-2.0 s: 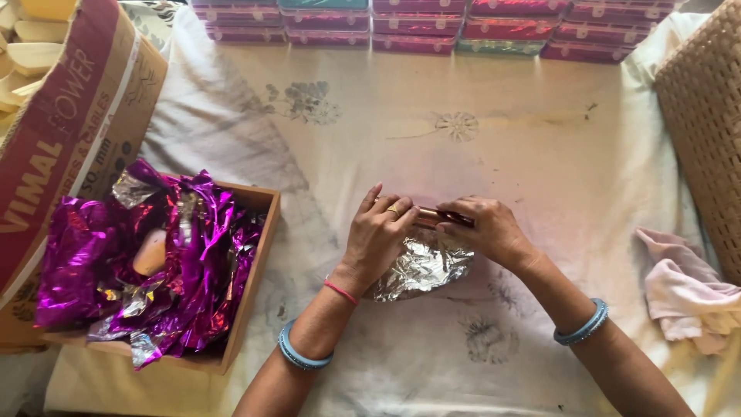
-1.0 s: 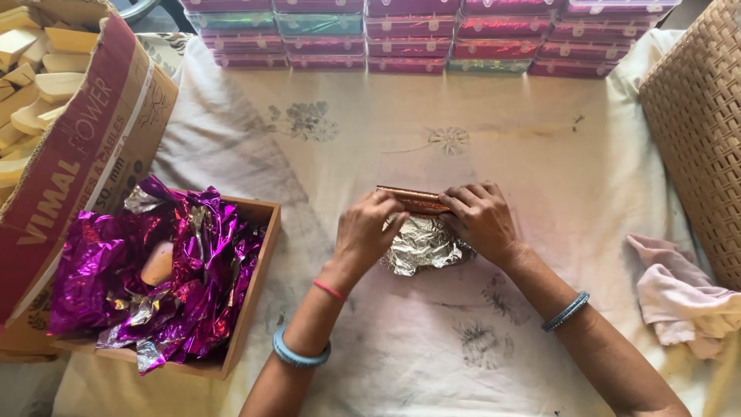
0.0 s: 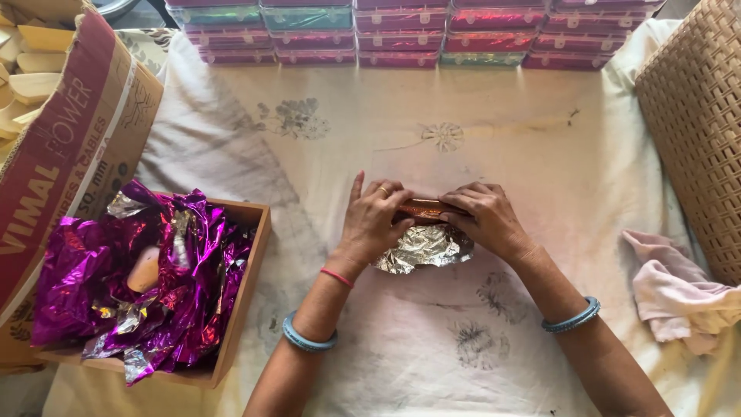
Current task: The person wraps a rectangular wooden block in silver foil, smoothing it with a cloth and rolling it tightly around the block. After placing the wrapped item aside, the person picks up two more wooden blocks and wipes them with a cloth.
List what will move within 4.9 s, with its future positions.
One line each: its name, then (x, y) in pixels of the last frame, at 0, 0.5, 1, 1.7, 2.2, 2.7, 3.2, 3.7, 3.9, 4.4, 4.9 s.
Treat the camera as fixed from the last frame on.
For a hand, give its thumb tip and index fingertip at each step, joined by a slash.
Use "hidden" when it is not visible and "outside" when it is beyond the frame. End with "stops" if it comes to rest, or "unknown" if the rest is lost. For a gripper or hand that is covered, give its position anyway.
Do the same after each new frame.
copper and silver foil roll: (424, 222) (421, 226) (422, 229) (418, 220) (422, 223) (425, 228) (431, 233) (426, 240) (423, 242) (436, 230) (564, 157)
left hand: (405, 221)/(408, 198) (398, 217)/(389, 204) (402, 234)/(392, 215) (395, 231)/(383, 212) (391, 237)/(385, 215) (403, 232)/(400, 214) (399, 240)/(398, 220) (407, 245)/(399, 226) (405, 251)/(399, 230) (421, 247)/(410, 202) (458, 301)/(451, 279)
right hand: (444, 216)/(444, 197) (440, 230)/(443, 210) (442, 226)/(437, 203) (445, 226)/(443, 205) (449, 225)/(447, 205) (443, 242)/(453, 220) (447, 239)/(446, 222) (446, 258)/(452, 234) (442, 257)/(439, 231) (454, 253)/(462, 235) (565, 179)/(583, 174)

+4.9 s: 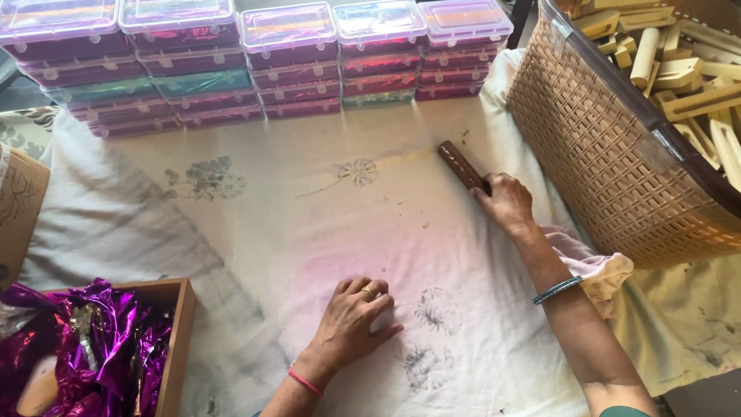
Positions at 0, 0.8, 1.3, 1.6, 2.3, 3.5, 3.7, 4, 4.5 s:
copper and silver foil roll: (465, 173) (470, 171) (468, 168) (471, 167) (420, 221) (411, 235) (433, 225) (463, 194) (474, 170)
left hand: (397, 327)/(386, 307) (386, 320)/(385, 305) (382, 316)/(383, 302) (382, 313)/(382, 301) (414, 230)/(415, 218) (421, 239)/(418, 233) (405, 229)/(410, 222) (413, 239)/(413, 228) (426, 254)/(423, 241)
right hand: (471, 192)/(484, 185) (477, 190)/(492, 180) (473, 201)/(493, 175) (477, 192)/(495, 178) (450, 234)/(437, 216) (427, 256)/(428, 226) (440, 243)/(439, 219) (468, 201)/(466, 194) (477, 180)/(480, 166)

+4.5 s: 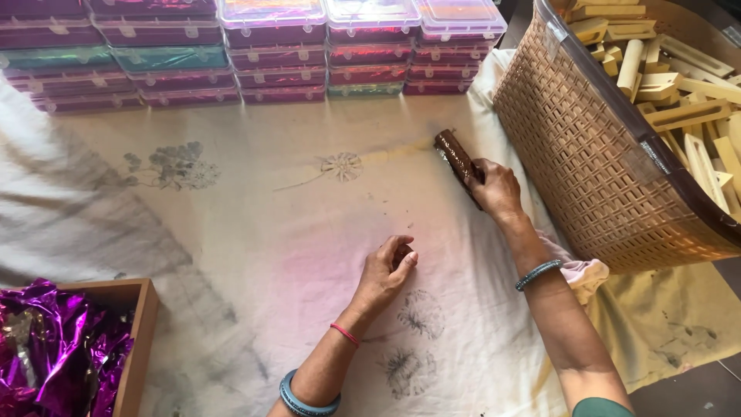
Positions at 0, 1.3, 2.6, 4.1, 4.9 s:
copper and silver foil roll: (462, 169) (465, 159) (477, 156) stops
left hand: (414, 254)/(411, 241) (416, 258)/(415, 243) (427, 308)/(439, 286) (422, 307)/(431, 286) (430, 306)/(439, 285)
right hand: (465, 179)/(469, 165) (473, 179)/(482, 162) outside outside outside

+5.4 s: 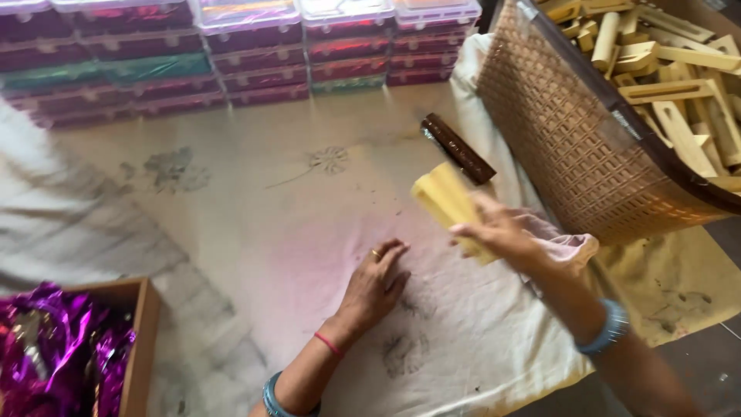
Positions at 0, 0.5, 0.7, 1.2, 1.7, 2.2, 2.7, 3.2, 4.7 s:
pale pink cloth: (562, 246) (562, 246) (562, 246) (562, 246) (544, 244) (363, 227) (348, 256) (362, 240) (339, 274)
grooved yellow wooden block: (446, 218) (405, 243) (408, 242) (348, 232) (350, 228) (348, 240) (344, 238) (354, 238) (335, 221)
grooved yellow wooden block: (463, 206) (425, 229) (425, 229) (429, 230) stops
left hand: (407, 278)/(408, 249) (382, 277)/(376, 249) (383, 273)/(376, 247) (341, 242)/(352, 227) (328, 239)/(338, 220) (327, 240)/(342, 224) (326, 241)/(345, 229) (336, 242)/(351, 235) (319, 235)/(334, 225)
right hand: (453, 223)/(451, 198) (452, 241)/(457, 219) (422, 272)/(427, 243) (430, 251)/(434, 240) (543, 260)/(544, 242) (370, 229)/(364, 216) (345, 278)/(341, 268) (375, 236)/(368, 215) (358, 270)/(350, 270)

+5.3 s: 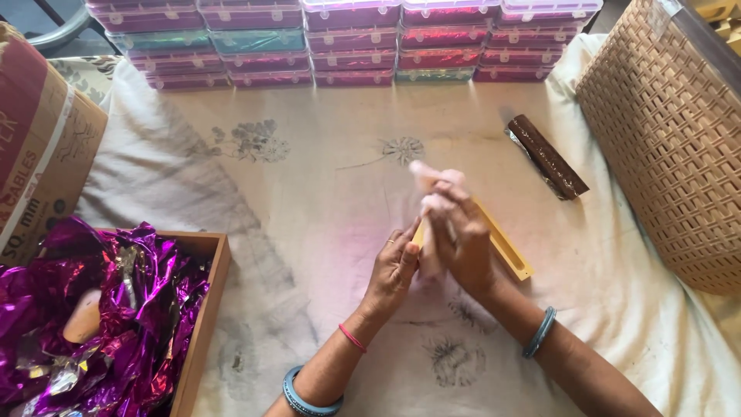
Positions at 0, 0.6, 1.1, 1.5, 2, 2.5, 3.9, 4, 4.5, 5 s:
pale pink cloth: (437, 208) (451, 216) (407, 261) (432, 225) (417, 248) (384, 264) (434, 218) (419, 222) (417, 225) (437, 215)
grooved yellow wooden block: (425, 226) (428, 236) (393, 211) (414, 228) (405, 225) (384, 213) (425, 244) (414, 241) (407, 240) (431, 249)
left hand: (418, 247)/(423, 223) (427, 247)/(436, 245) (390, 222)/(408, 213) (403, 231)/(421, 218) (389, 228)/(411, 224) (368, 223)/(376, 214) (415, 241)/(434, 247) (403, 231)/(426, 235) (382, 223)/(420, 231) (435, 264)/(421, 254)
right hand: (427, 212)/(427, 200) (459, 191)/(459, 180) (409, 244)/(407, 229) (434, 218)/(427, 201) (415, 245)/(411, 237) (399, 280)/(388, 269) (447, 205)/(451, 191) (428, 223)/(427, 200) (414, 235)/(412, 220) (429, 218)/(438, 201)

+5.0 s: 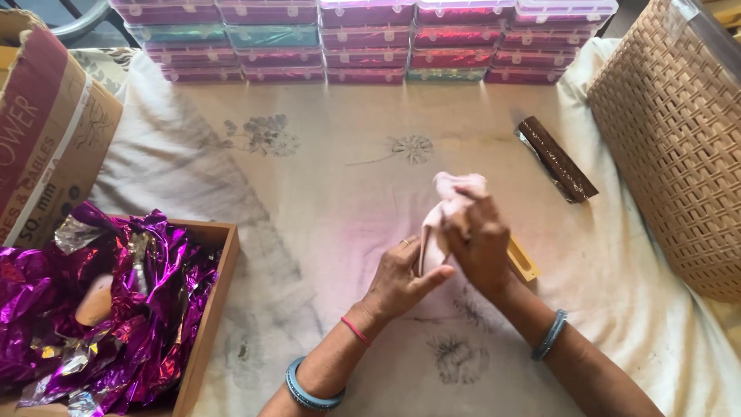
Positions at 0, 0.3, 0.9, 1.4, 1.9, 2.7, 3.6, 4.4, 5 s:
pale pink cloth: (448, 215) (458, 214) (385, 299) (393, 278) (427, 243) (451, 216) (453, 225) (408, 287) (446, 227)
grooved yellow wooden block: (441, 249) (440, 252) (376, 213) (392, 217) (422, 240) (417, 239) (416, 236) (388, 218) (415, 240)
left hand: (445, 264)/(431, 254) (442, 251)/(443, 263) (362, 210)/(380, 219) (378, 217)/(404, 223) (408, 230)/(426, 232) (407, 227)/(426, 242) (409, 227)/(426, 219) (367, 208)/(395, 209) (401, 223)/(427, 225)
right hand: (440, 218)/(449, 201) (479, 197)/(466, 200) (393, 304)/(398, 286) (405, 280)/(397, 261) (427, 233)/(432, 211) (441, 221)/(446, 196) (443, 228)/(449, 209) (400, 302)/(398, 284) (442, 235)/(435, 211)

